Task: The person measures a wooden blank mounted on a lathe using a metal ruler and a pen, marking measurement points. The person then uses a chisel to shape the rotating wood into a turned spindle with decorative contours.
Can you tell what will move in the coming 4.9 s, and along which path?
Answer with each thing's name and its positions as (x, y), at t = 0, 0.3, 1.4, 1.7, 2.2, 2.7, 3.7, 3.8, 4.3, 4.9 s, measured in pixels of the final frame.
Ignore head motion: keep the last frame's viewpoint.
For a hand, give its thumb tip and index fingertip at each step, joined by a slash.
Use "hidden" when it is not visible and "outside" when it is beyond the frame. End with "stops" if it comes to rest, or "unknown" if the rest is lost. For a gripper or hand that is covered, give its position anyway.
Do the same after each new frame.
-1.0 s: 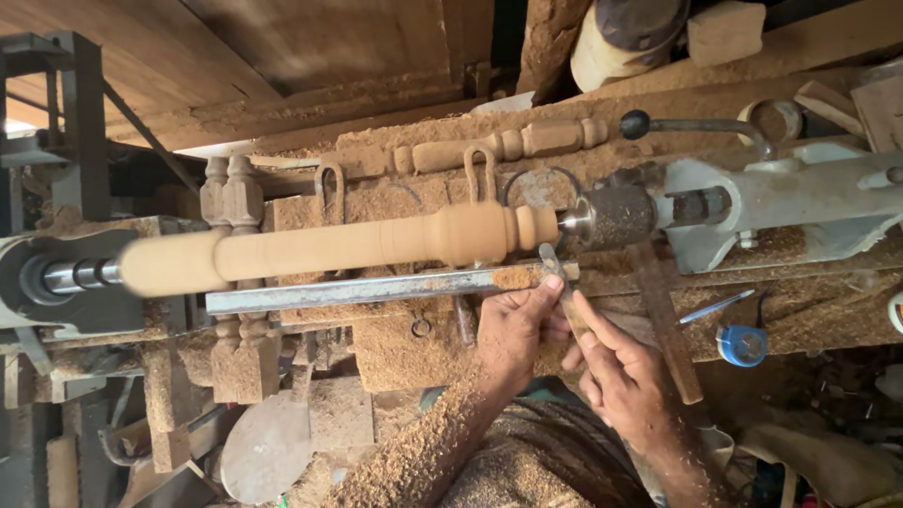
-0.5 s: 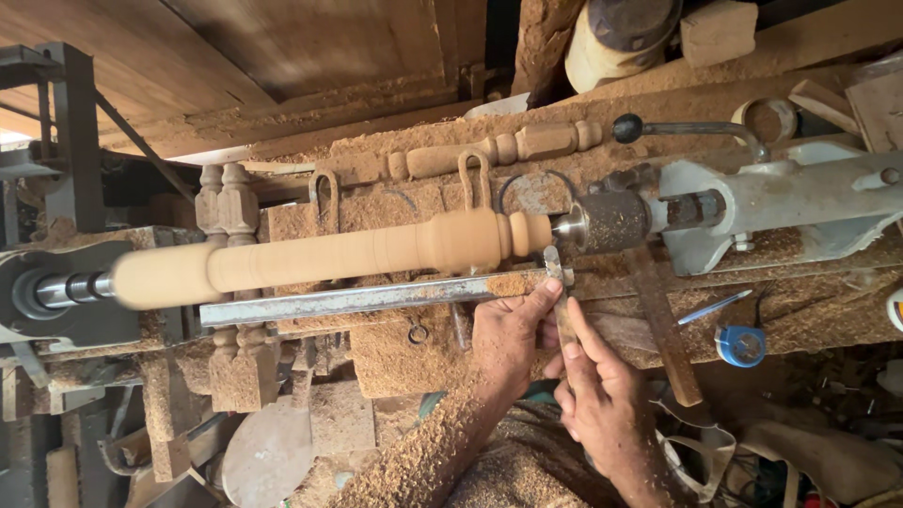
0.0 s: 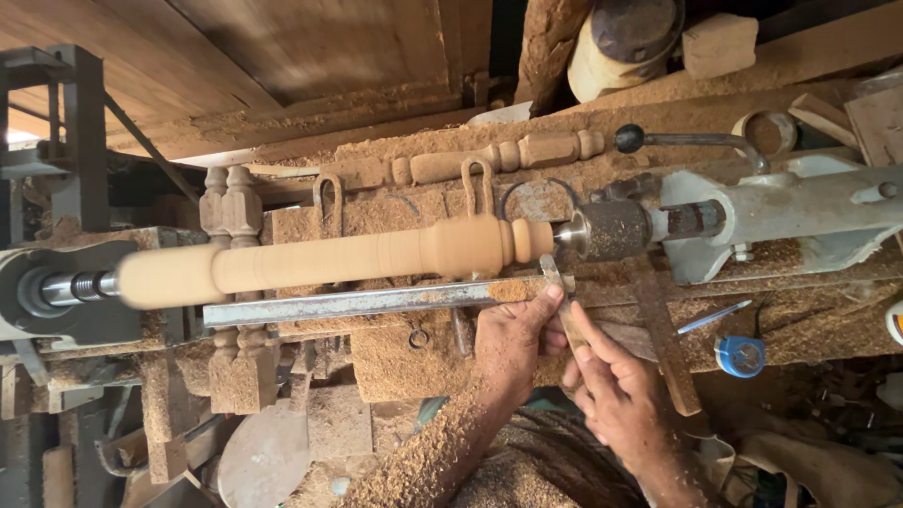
flat metal turning chisel: (570, 323) (573, 317) (574, 319) (572, 321) (576, 316) (580, 302) (638, 368) (626, 327) (526, 338) (522, 315)
left hand: (552, 291)/(563, 317) (550, 289)/(561, 317) (554, 287)/(564, 311) (556, 287)/(564, 309) (557, 286)/(567, 308) (552, 277)/(565, 298) (606, 478)/(611, 469) (581, 449)/(577, 409) (542, 382)/(550, 388) (526, 334)/(540, 342)
right hand: (579, 354)/(573, 310) (588, 350)/(574, 308) (585, 349)/(577, 305) (580, 353)/(575, 308) (589, 349)/(582, 305) (603, 329)/(586, 288) (667, 378)/(648, 326) (638, 347)/(631, 292) (522, 311)/(522, 278) (519, 283)/(521, 266)

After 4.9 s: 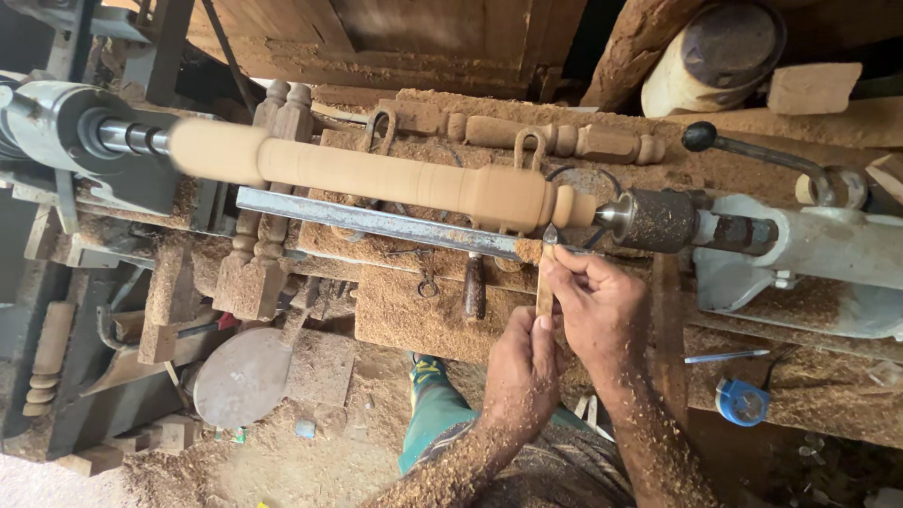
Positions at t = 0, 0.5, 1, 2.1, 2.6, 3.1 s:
flat metal turning chisel: (545, 298) (536, 293) (508, 278) (504, 298) (493, 318) (502, 315)
left hand: (544, 317)/(554, 330) (535, 311)/(540, 326) (495, 294)/(488, 317) (508, 323)/(526, 325) (484, 277)/(496, 296) (495, 268)/(503, 294)
right hand: (551, 265)/(556, 251) (544, 259)/(551, 246) (533, 260)/(537, 242) (524, 349)/(542, 297) (489, 370)/(504, 321) (497, 363)/(514, 323)

